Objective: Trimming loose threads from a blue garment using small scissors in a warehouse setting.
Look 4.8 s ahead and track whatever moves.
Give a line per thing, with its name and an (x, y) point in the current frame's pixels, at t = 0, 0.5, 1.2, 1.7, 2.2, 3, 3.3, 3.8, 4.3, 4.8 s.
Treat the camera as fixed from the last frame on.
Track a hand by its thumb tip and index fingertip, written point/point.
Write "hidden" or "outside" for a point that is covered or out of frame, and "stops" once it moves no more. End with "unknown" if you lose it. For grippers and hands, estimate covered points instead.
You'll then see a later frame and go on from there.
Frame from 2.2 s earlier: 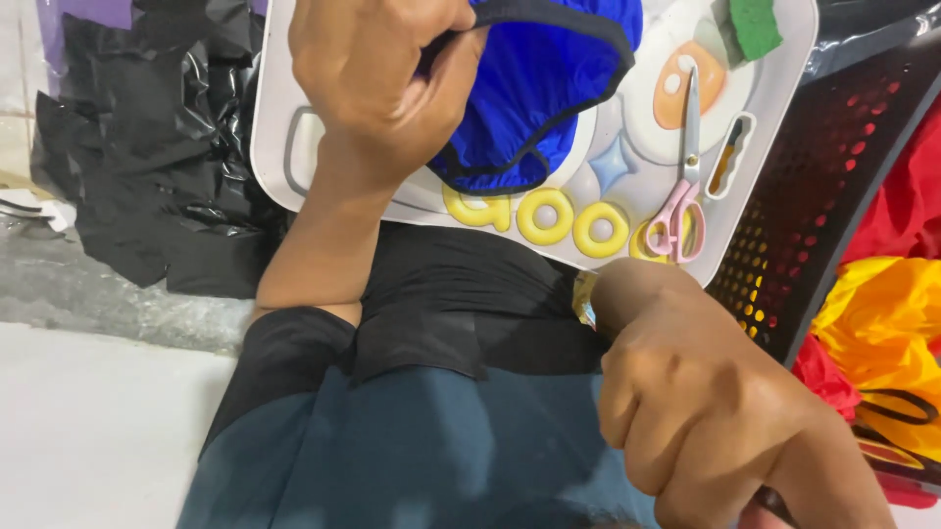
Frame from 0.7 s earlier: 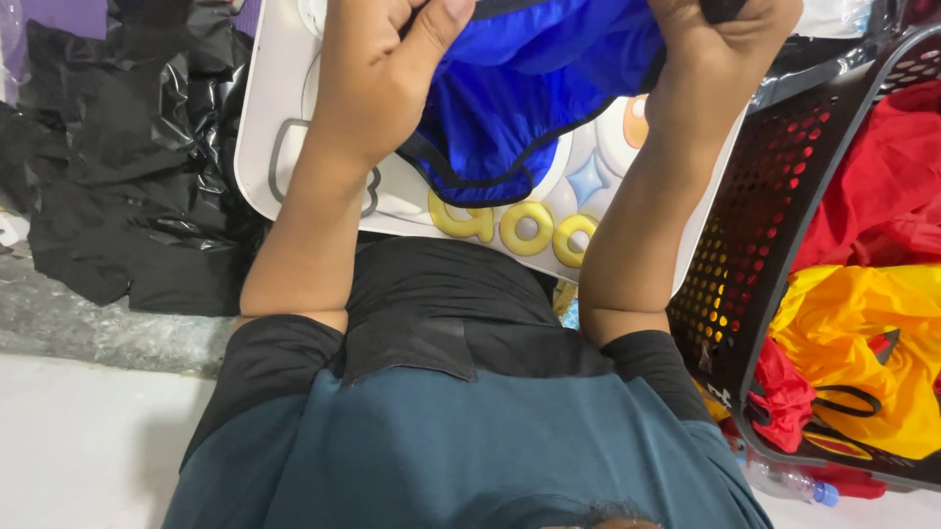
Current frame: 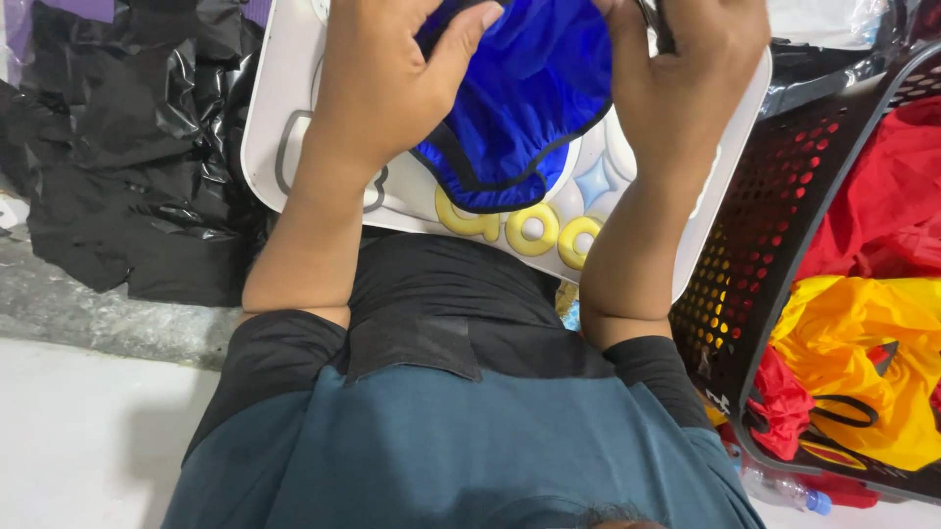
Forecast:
blue garment with black trim: (518, 91) (524, 94) (534, 85) (539, 89) (523, 81) (507, 86) (502, 88) (505, 97) (505, 116) (519, 114)
small black thread snips: (659, 26) (643, 83) (712, 52) (698, 50) (708, 40) (707, 19) (717, 6) (681, 16) (609, 54) (630, 35)
left hand: (492, 12)/(480, 0) (509, 22)/(517, 1) (464, 4)/(466, 46) (509, 72)/(492, 38) (439, 4)/(434, 13) unknown
right hand: outside/(651, 16) (606, 9)/(620, 17) outside/(703, 20) outside/(676, 13) outside/(691, 17) outside outside outside (544, 38)/(552, 40) (570, 12)/(573, 7)

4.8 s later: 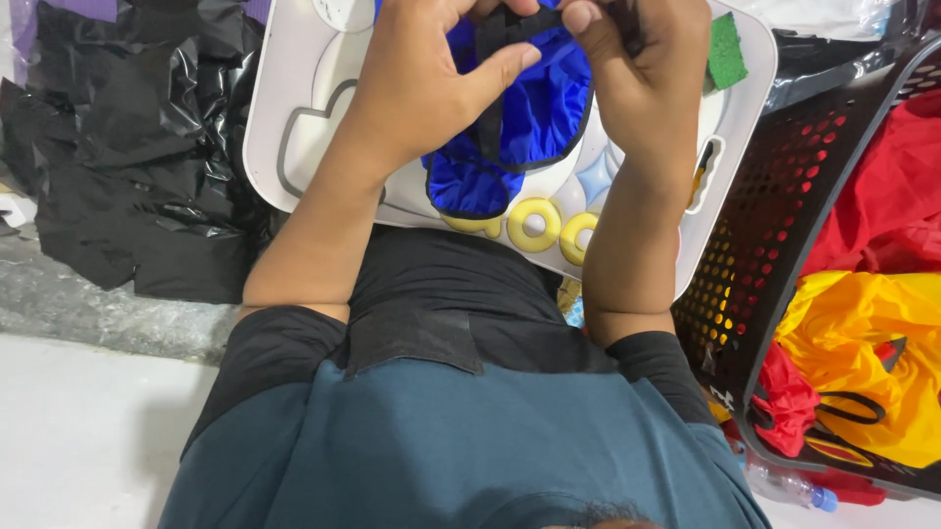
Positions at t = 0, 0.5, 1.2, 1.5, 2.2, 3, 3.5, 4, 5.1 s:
blue garment with black trim: (518, 110) (518, 107) (520, 113) (525, 109) (521, 88) (522, 121) (517, 114) (509, 114) (503, 116)
small black thread snips: (629, 29) (626, 38) (618, 48) (621, 48) (604, 49) (623, 30) (632, 29) (632, 39) (566, 43)
left hand: (534, 54)/(526, 15) (508, 29)/(500, 13) (515, 37)/(520, 17) (508, 41)/(520, 17) unknown
right hand: (568, 7)/(571, 1) (554, 25)/(568, 11) (558, 22)/outside (565, 24)/(577, 2) (556, 36)/(560, 8) (577, 40)/(568, 28) (576, 14)/(595, 1) (578, 12)/(595, 16) (551, 57)/(584, 29)

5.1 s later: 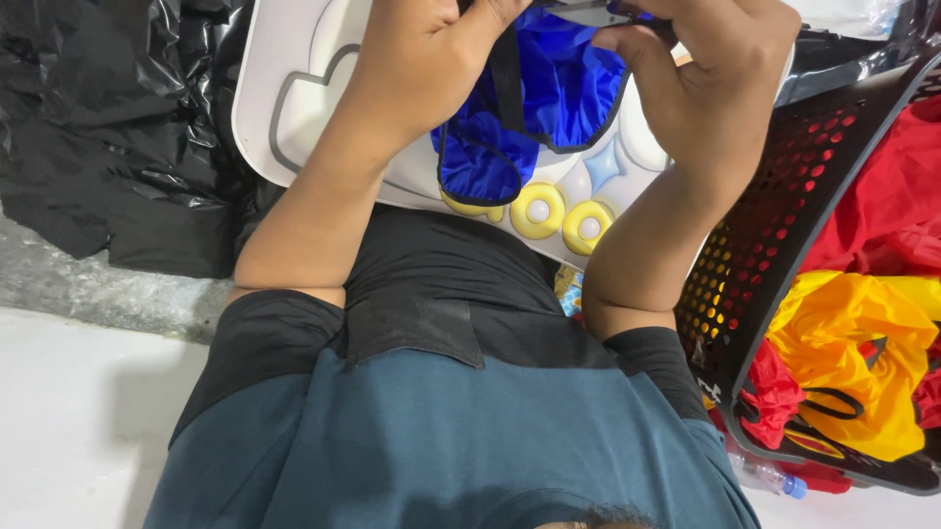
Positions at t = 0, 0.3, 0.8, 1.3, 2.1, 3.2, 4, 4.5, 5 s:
blue garment with black trim: (532, 91) (530, 91) (534, 90) (530, 93) (530, 93) (530, 92) (544, 79) stops
small black thread snips: (606, 15) (604, 13) (602, 11) (607, 13) (604, 9) (605, 6) (667, 4) (653, 29) (666, 32)
left hand: outside/(500, 34) outside/(507, 25) outside/(507, 27) outside/(509, 21) outside/(502, 30) outside/(519, 12) outside (570, 30)/outside (569, 15)/outside
right hand: (587, 30)/outside (583, 31)/outside (581, 28)/outside (583, 36)/outside (580, 31)/outside (582, 30)/outside (609, 3)/outside outside outside

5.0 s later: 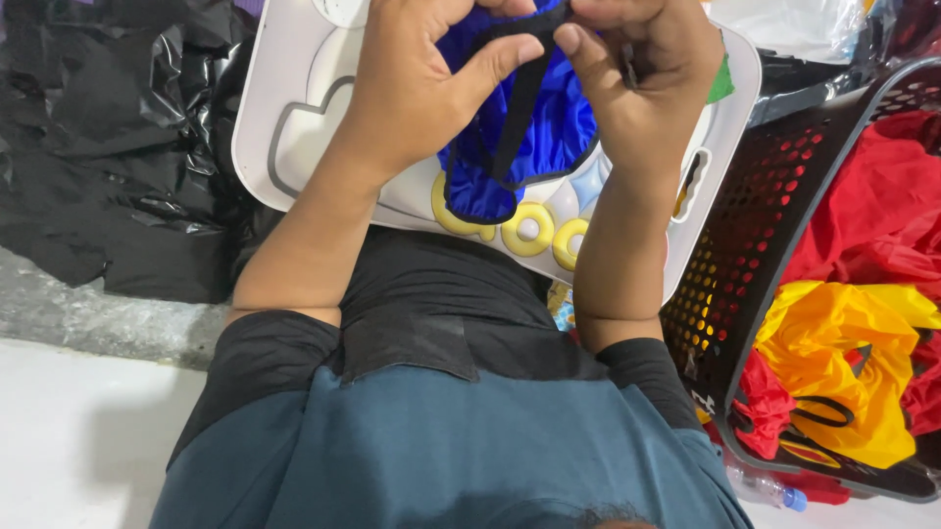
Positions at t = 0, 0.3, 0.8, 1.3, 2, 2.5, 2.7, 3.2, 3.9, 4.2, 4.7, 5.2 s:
blue garment with black trim: (526, 112) (526, 110) (524, 109) (515, 107) (503, 102) (500, 101) (500, 101) (497, 100) (498, 107) (505, 108) stops
small black thread snips: (629, 65) (620, 27) (599, 37) (584, 36) (571, 38) (561, 33) (558, 33) (575, 31) (566, 27) (583, 23) (557, 31) (553, 35)
left hand: (541, 51)/(523, 16) (533, 40)/(513, 21) (529, 19)/(498, 3) (528, 11)/(495, 2) (521, 4)/outside outside (513, 0)/outside (507, 3)/(480, 6) (509, 9)/(480, 8) (498, 11)/outside (502, 25)/(486, 12) (503, 32)/(488, 20)
right hand: (567, 35)/(592, 17) (588, 60)/outside (583, 58)/(611, 22) (572, 53)/(597, 22) (557, 52)/(584, 30) (545, 57)/(575, 31) (541, 50)/(571, 25) (550, 44)/(578, 21) (550, 40)/(573, 12) (567, 42)/(591, 6) (547, 54)/(570, 15) (543, 53)/(569, 18)

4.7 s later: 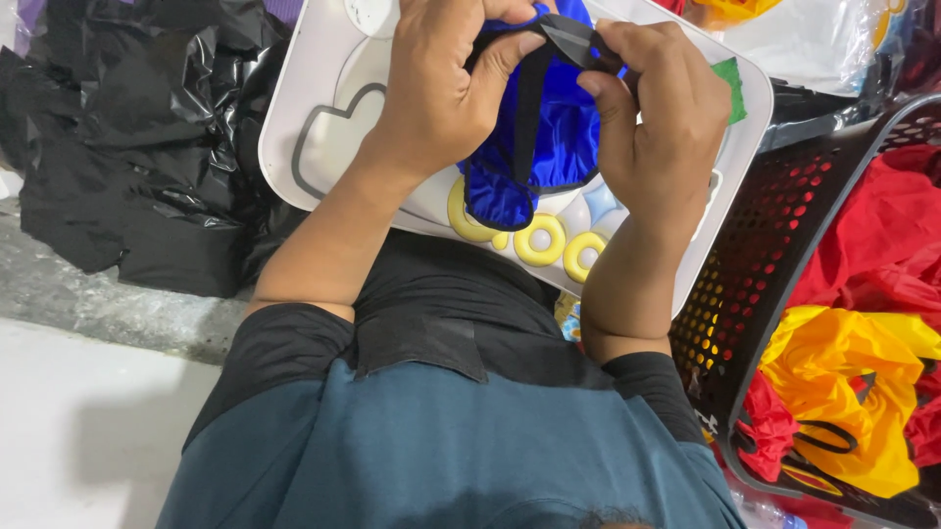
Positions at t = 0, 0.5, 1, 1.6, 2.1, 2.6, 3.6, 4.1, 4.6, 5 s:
blue garment with black trim: (537, 118) (536, 120) (537, 121) (535, 123) (537, 126) (543, 124) (538, 136) (536, 141) (548, 134) (550, 134)
small black thread snips: (588, 46) (584, 49) (595, 48) (592, 53) (591, 58) (661, 43) (614, 122) (631, 112) (653, 105) (655, 103)
left hand: (537, 36)/(524, 22) (537, 43)/(526, 30) (545, 46)/(530, 31) (549, 54)/(533, 38) (553, 56)/(538, 41) (554, 56)/(550, 33) (567, 79)/(564, 61) (576, 94)/(569, 71) (544, 74)/(546, 55) (547, 77)/(545, 60)
right hand: (576, 67)/(603, 31) (572, 65)/(601, 34) (579, 70)/(611, 30) (576, 64)/(604, 35) (577, 76)/(606, 38) (633, 54)/(669, 17) (561, 84)/(591, 82) (583, 101)/(606, 64) (608, 85)/(629, 77) (597, 86)/(623, 82)

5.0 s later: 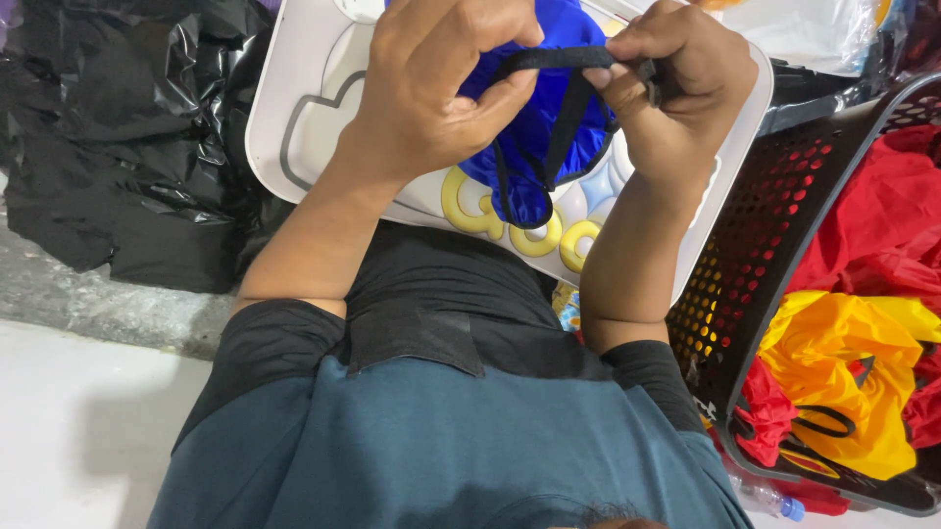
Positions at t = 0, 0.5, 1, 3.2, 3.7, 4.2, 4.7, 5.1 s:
blue garment with black trim: (541, 118) (536, 120) (527, 120) (507, 88) (498, 84) (534, 111) (554, 81) (544, 85)
small black thread snips: (651, 81) (662, 83) (628, 104) (722, 62) (722, 46) (646, 111) (658, 112) (688, 82)
left hand: (536, 56)/(533, 38) (543, 59)/(541, 42) (539, 48)/(540, 54) (520, 20)/(504, 28) (487, 2)/(452, 25) (567, 41)/(590, 15) (461, 20)/(476, 53) (473, 39)/(487, 12)
right hand: (590, 65)/(617, 59) (587, 75)/(609, 52) (574, 78)/(591, 46) (658, 27)/(663, 38) (678, 19)/(709, 5) (553, 68)/(631, 41) (700, 28)/(694, 55) (642, 18)/(666, 9)

